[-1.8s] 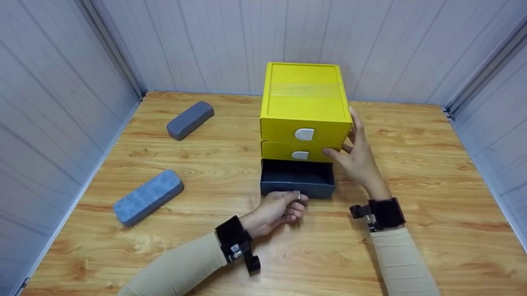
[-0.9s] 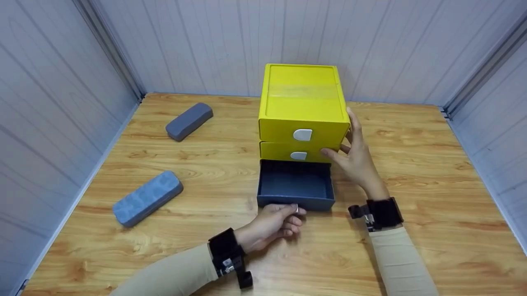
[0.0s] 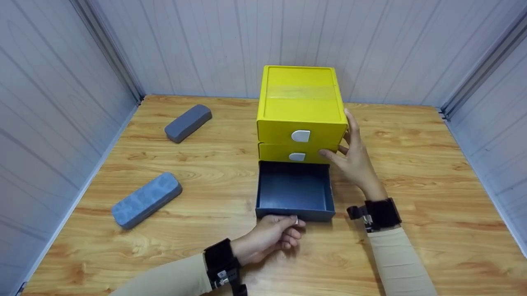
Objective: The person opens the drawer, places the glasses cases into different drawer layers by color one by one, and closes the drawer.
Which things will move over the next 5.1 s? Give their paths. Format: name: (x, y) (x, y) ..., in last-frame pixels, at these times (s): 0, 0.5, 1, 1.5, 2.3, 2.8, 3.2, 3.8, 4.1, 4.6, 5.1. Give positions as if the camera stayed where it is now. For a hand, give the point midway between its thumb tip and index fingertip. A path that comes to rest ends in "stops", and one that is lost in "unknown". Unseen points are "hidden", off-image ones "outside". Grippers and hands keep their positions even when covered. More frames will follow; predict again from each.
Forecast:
light blue patterned glasses case: (147, 201) (147, 201) (147, 201) (147, 201) (151, 198) (153, 196) (152, 198) (159, 194) (170, 187) (192, 183) (227, 178)
left hand: (299, 221) (298, 224) (276, 231) (235, 182) (190, 174) (162, 188) (155, 194) (161, 191) (172, 186) (194, 181) (230, 178)

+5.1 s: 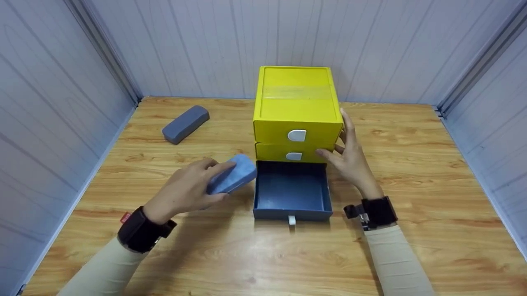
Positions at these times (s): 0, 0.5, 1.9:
light blue patterned glasses case: (224, 178) (264, 182) (306, 180)
left hand: (228, 178) (266, 181) (301, 181)

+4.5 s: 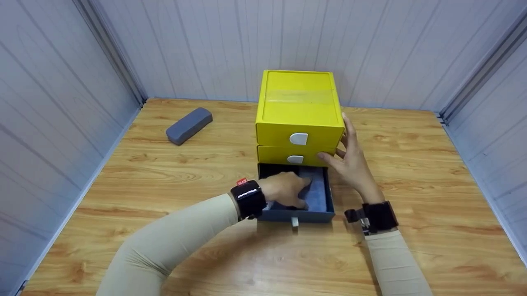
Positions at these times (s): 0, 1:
left hand: (306, 195) (282, 144)

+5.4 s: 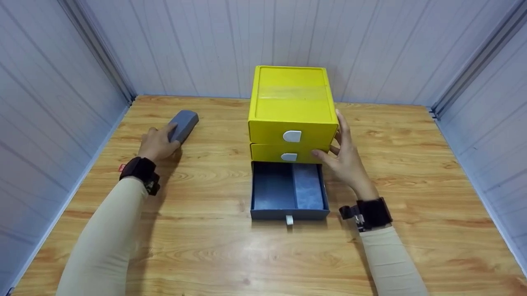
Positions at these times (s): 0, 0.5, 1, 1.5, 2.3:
grey glasses case: (180, 128) (179, 128) (185, 129) (193, 147) (220, 175)
left hand: (173, 131) (172, 130) (176, 134) (184, 153) (208, 180)

